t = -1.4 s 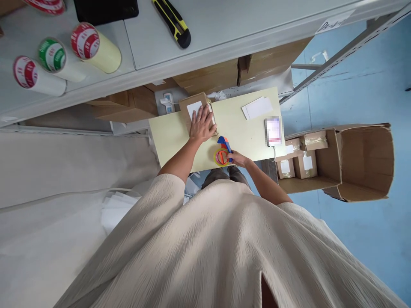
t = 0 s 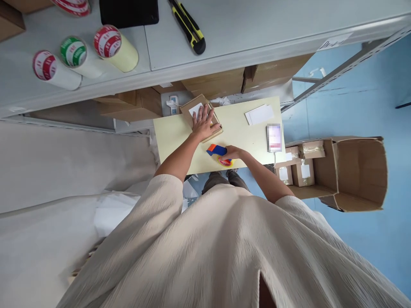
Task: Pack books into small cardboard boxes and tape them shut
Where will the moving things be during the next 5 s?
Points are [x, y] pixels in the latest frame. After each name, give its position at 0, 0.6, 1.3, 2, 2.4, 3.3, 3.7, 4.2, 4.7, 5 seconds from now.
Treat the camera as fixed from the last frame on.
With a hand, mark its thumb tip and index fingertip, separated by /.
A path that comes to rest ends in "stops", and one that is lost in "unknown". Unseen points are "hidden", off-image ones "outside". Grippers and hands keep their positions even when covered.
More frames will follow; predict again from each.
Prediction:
small cardboard box: [201, 118] [205, 138] [205, 139] [209, 135] [209, 137] [210, 136] [209, 137] [200, 136] stops
orange and blue tape dispenser: [219, 153] [265, 75] [277, 14] stops
left hand: [219, 125]/[214, 109] [212, 136]/[203, 126] [191, 140]/[186, 131] [189, 130]/[180, 124] [189, 134]/[186, 134] [193, 134]/[188, 131] [190, 135]/[181, 124] [228, 133]/[234, 123] [242, 138]/[247, 134] [243, 137]/[248, 133]
right hand: [222, 162]/[223, 154] [273, 87]/[274, 79] [254, 62]/[253, 45] [218, 126]/[223, 125] [217, 132]/[224, 136] [219, 132]/[224, 136] [218, 132]/[223, 137] [251, 134]/[249, 132] [255, 124]/[252, 119] [257, 119]/[253, 121]

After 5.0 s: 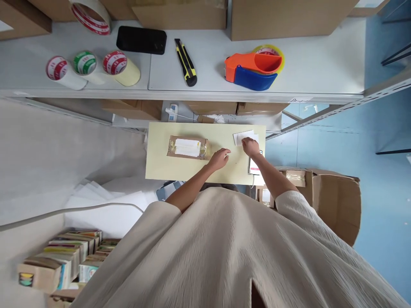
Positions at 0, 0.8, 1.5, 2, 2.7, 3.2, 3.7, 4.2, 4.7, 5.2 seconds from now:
white adhesive label: [245, 138] [245, 139] [241, 136] [235, 137] [229, 138] [228, 133] [216, 144] [180, 147] [147, 159] [140, 161]
left hand: [227, 156]/[232, 153] [236, 151]/[241, 143] [240, 136]/[235, 131] [231, 130]/[229, 134] [221, 136]/[224, 139] [219, 130]/[220, 133] [206, 140]/[205, 140] [178, 146]/[176, 150] [142, 155]/[146, 158] [128, 159]/[143, 159]
right hand: [244, 142]/[241, 142] [244, 150]/[248, 141] [248, 131]/[242, 134] [236, 136]/[237, 137] [238, 136]/[240, 136] [240, 132]/[239, 138] [223, 137]/[226, 136] [180, 150]/[186, 146] [139, 160]/[150, 158] [131, 161]/[145, 159]

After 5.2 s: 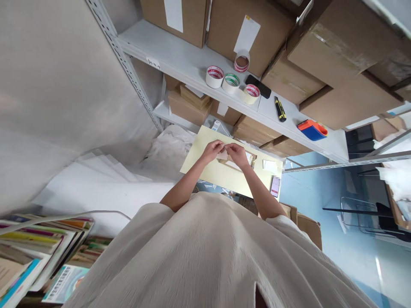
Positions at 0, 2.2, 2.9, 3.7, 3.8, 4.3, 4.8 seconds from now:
small cardboard box: [238, 159] [238, 159] [238, 159] [239, 158] [239, 157] [239, 157] [250, 161]
white adhesive label: [225, 149] [239, 145] [242, 156] [240, 157] [240, 157] [240, 156] [250, 160]
left hand: [227, 143]/[223, 148] [228, 145]/[226, 143] [234, 157]/[239, 158] [233, 167]/[238, 154] [234, 166]/[237, 152] [227, 155]/[224, 149] [237, 160]/[235, 155]
right hand: [225, 146]/[225, 149] [246, 152]/[247, 150] [248, 163]/[245, 161] [237, 167]/[241, 156] [237, 166]/[242, 156] [249, 163]/[250, 165] [259, 170]/[257, 174]

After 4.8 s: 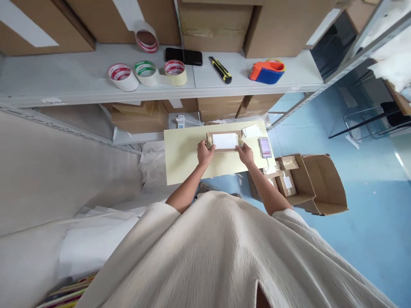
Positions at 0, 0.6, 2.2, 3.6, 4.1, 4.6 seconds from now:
small cardboard box: [225, 141] [291, 159] [297, 182] hidden [294, 173] [294, 173]
white adhesive label: [225, 140] [300, 162] [300, 181] hidden [294, 173] [294, 173]
left hand: [213, 147]/[208, 143] [281, 158]/[278, 153] [291, 186]/[288, 180] [283, 182]/[282, 177] [281, 181]/[282, 179] [284, 178]/[287, 177]
right hand: [236, 145]/[238, 149] [311, 171]/[303, 168] unknown

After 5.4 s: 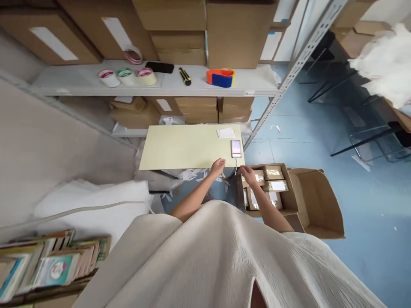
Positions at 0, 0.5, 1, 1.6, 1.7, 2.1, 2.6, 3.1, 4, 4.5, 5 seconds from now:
small teal and white book: [55, 270] [55, 270] [55, 270] [55, 270] [55, 270] [66, 270] [68, 267] [71, 261] [153, 165] [188, 152] [188, 145]
left hand: [225, 165]/[226, 162] [190, 176]/[191, 172] [147, 199]/[146, 195] [87, 249]/[83, 242] [77, 264]/[72, 256] [77, 282]/[68, 282] [82, 271]/[72, 274] [88, 262]/[76, 268] [155, 173]/[151, 168] [190, 159]/[188, 155] [186, 154]/[186, 150]
right hand: [240, 167]/[240, 168] [207, 169]/[209, 169] [161, 188]/[166, 186] [108, 224]/[113, 220] [98, 233]/[103, 230] [78, 257]/[88, 249] [90, 250]/[92, 248] [90, 247]/[95, 241] [164, 166]/[166, 164] [197, 156]/[198, 154] [197, 153]/[198, 151]

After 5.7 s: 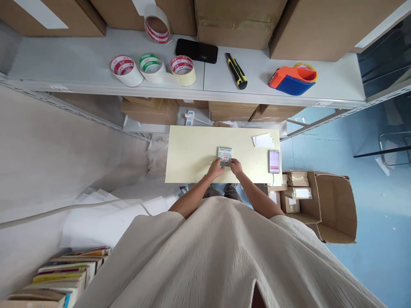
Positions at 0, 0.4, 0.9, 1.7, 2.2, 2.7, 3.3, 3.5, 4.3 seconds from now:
small teal and white book: [225, 157] [226, 157] [219, 158] [216, 158] [229, 156] [224, 155] [211, 155] [211, 154] [183, 142]
left hand: [223, 168]/[226, 160] [224, 169]/[226, 159] [214, 159]/[214, 154] [215, 167]/[215, 160] [227, 167]/[226, 158] [220, 158]/[222, 156] [207, 162]/[210, 156] [207, 168]/[213, 161] [183, 163]/[185, 149]
right hand: [228, 163]/[228, 161] [229, 158]/[230, 161] [223, 156]/[222, 161] [221, 162]/[222, 160] [232, 162]/[232, 161] [228, 153]/[228, 159] [217, 162]/[217, 162] [215, 169]/[213, 161] [193, 157]/[186, 147]

